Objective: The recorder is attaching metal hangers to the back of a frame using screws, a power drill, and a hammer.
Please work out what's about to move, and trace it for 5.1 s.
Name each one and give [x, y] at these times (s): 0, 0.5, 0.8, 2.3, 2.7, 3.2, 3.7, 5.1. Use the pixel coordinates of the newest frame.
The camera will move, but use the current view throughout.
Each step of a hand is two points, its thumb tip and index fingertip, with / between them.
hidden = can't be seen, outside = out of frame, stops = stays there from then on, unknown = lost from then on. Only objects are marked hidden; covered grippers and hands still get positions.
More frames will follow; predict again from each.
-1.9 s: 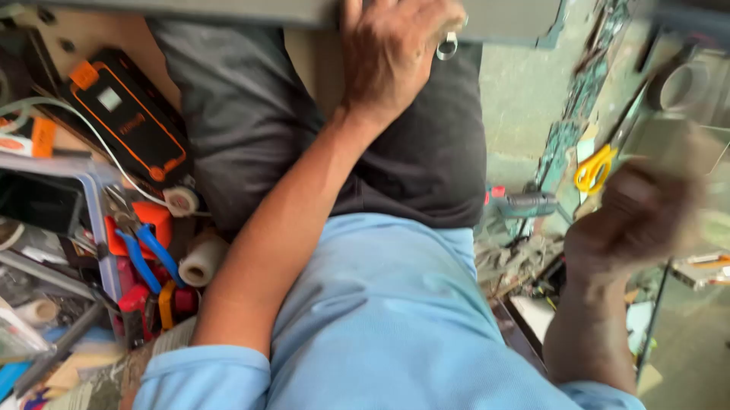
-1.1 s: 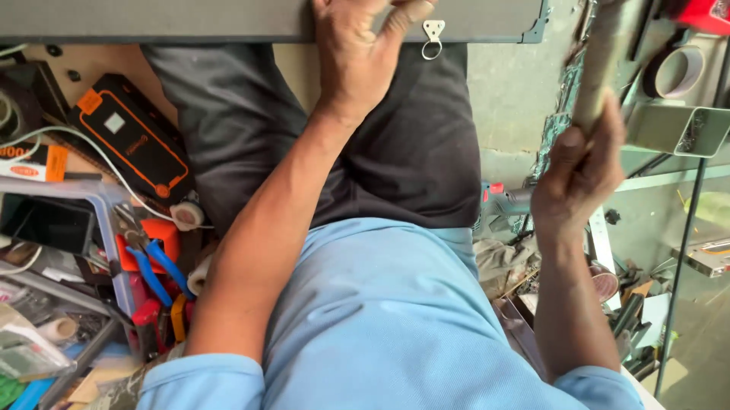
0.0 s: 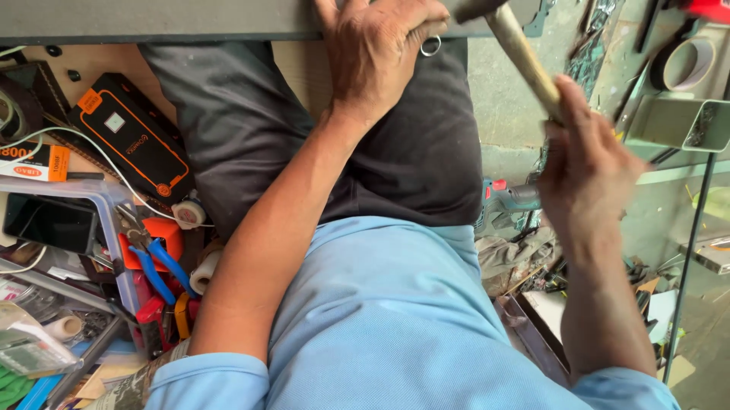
wooden-handled hammer: [527, 63] [653, 90] [560, 101] [544, 130] [544, 130] [544, 130] [544, 130] [540, 124]
large gray-backed frame: [274, 18] [274, 17] hidden [266, 4] [255, 11] [251, 14] [252, 18] [268, 13]
right hand: [589, 128]/[596, 90] [609, 132]/[618, 105] [554, 135]/[576, 132] [593, 10]/[603, 9] outside/[615, 3] [498, 6]/[508, 6] [433, 38]/[442, 31] [531, 146]/[555, 123]

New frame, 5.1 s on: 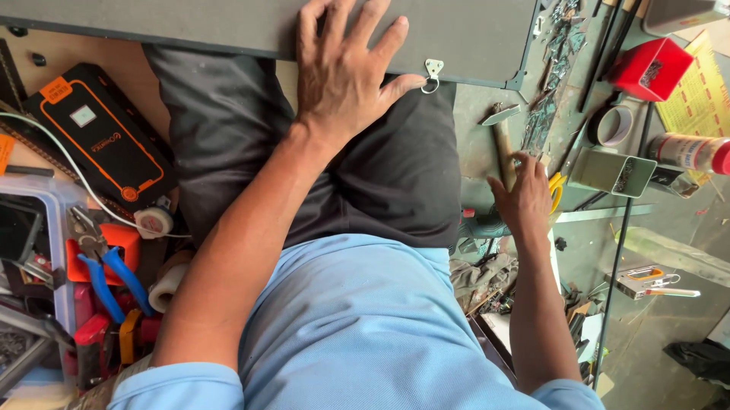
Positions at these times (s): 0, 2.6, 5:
wooden-handled hammer: [505, 154] [469, 178] [469, 178]
cordless power drill: [484, 225] [523, 210] [525, 111]
large gray-backed frame: [274, 25] hidden [275, 78]
right hand: [496, 173]/[517, 154] [517, 245]/[519, 221] [494, 162]/[499, 130]

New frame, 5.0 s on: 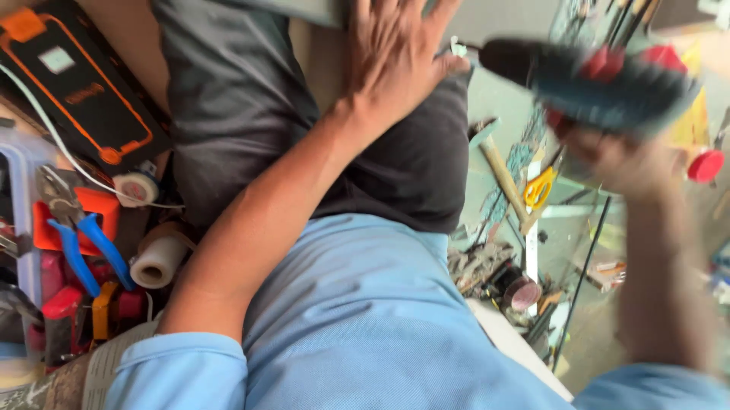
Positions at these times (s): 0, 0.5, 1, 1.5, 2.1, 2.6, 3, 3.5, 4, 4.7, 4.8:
cordless power drill: [599, 89] [535, 152] [522, 156] [500, 164] [433, 164] [369, 138] [377, 139] stops
large gray-backed frame: [325, 9] outside stops
left hand: [470, 61]/outside [461, 72]/[480, 65] [462, 73]/[480, 74] [501, 138]/[512, 90] [477, 185]/[482, 143] [399, 130]/[398, 102] [405, 133]/[397, 108] [411, 135]/[397, 110] [404, 141]/[395, 113] [399, 135]/[390, 108] [399, 136]/[387, 108]
right hand: [544, 143]/[562, 107] [480, 182]/[469, 154] [475, 187]/[460, 160] [451, 193]/[438, 168] [387, 204]/[372, 176] [390, 153]/[420, 80] [371, 149]/[419, 109] [378, 149]/[411, 99] [382, 144]/[423, 89] [379, 137]/[409, 101] [382, 137]/[414, 100]

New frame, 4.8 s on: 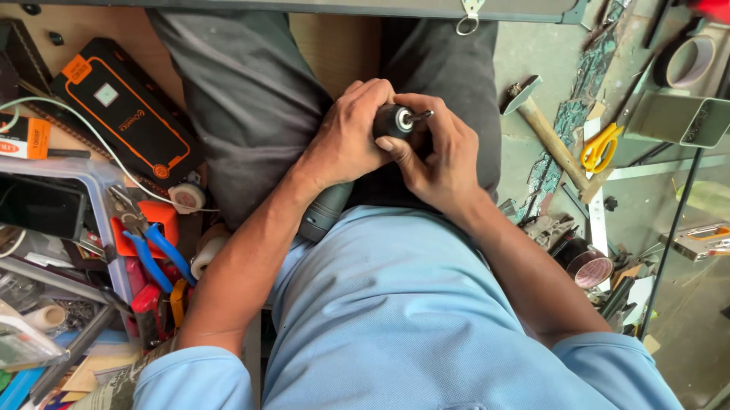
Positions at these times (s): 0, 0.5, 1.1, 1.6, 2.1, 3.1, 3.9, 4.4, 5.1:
cordless power drill: [379, 142] [381, 143] [365, 138] [369, 134] [371, 131] [427, 123] [650, 115] [622, 115] [622, 115]
large gray-backed frame: [376, 7] [376, 7] [376, 7] [376, 7] [376, 7] [376, 7] outside outside outside
left hand: [402, 136]/[382, 112] [407, 136]/[388, 116] [407, 129]/[388, 107] [405, 130]/[384, 100] [396, 132]/[377, 106] [451, 132]/[436, 95] [447, 30]/outside [451, 27]/outside [444, 20]/outside
right hand: [379, 142]/[405, 101] [375, 146]/[409, 111] [369, 118]/[424, 118] [380, 132]/[398, 86] [370, 134]/[390, 93] [429, 158]/[431, 92] [621, 122]/[622, 117] [645, 85]/[648, 80] outside

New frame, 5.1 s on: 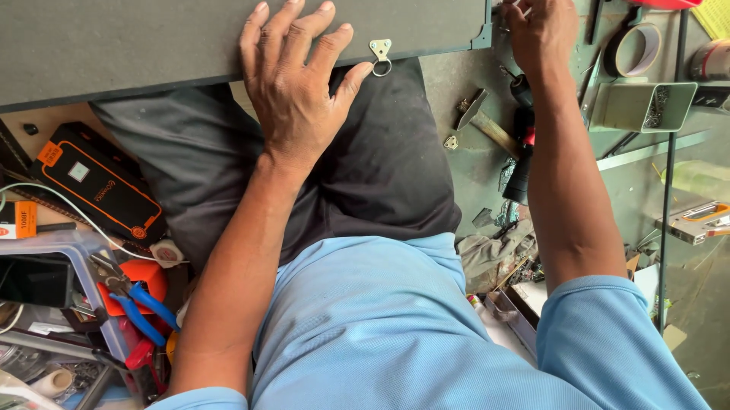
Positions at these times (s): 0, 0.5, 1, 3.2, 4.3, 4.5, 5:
wooden-handled hammer: [495, 132] [495, 132] [495, 132] [490, 124] [505, 51] [440, 63] [556, 40]
large gray-backed frame: [228, 39] [221, 59] [213, 68] [230, 65] [211, 68] [219, 64] [219, 70]
left hand: [365, 67]/[345, 38] [361, 67]/[343, 26] [359, 70]/[339, 31] [361, 66]/[342, 19] [355, 64]/[343, 21] [358, 62]/[341, 25] [356, 69]/[340, 40]
right hand: [509, 12]/[512, 5] outside [410, 30]/[417, 28] [501, 121]/[501, 113] [490, 81]/[493, 44] [462, 72]/[464, 35] [513, 80]/[528, 43]

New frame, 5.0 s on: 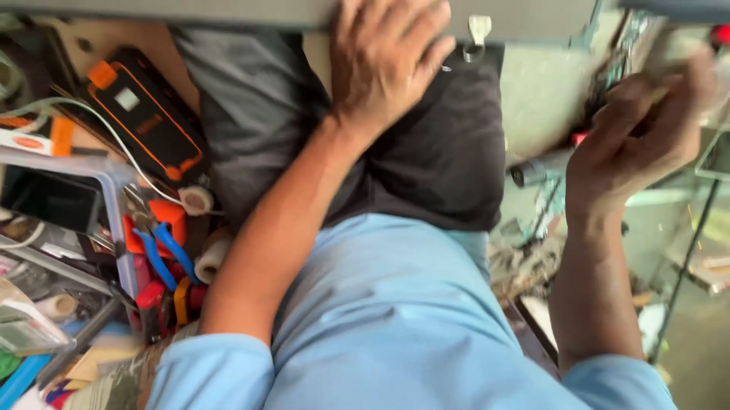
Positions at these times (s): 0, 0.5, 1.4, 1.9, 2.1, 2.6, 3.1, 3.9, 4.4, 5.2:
wooden-handled hammer: [673, 51] [510, 165] hidden hidden hidden hidden hidden hidden hidden hidden
large gray-backed frame: [297, 14] [448, 23] [402, 33] [385, 26] [378, 22] [372, 15] outside outside outside outside
left hand: [444, 41]/[441, 5] [421, 42]/[423, 17] [316, 12]/[313, 11] unknown
right hand: [610, 86]/[642, 49] [506, 166]/[512, 146] [347, 147]/[351, 146] [327, 121]/[306, 102] [335, 65]/[338, 34] [295, 83]/[292, 77] [317, 104]/[299, 99] [332, 98]/[317, 90] [339, 73]/[318, 56] [350, 72]/[338, 37]

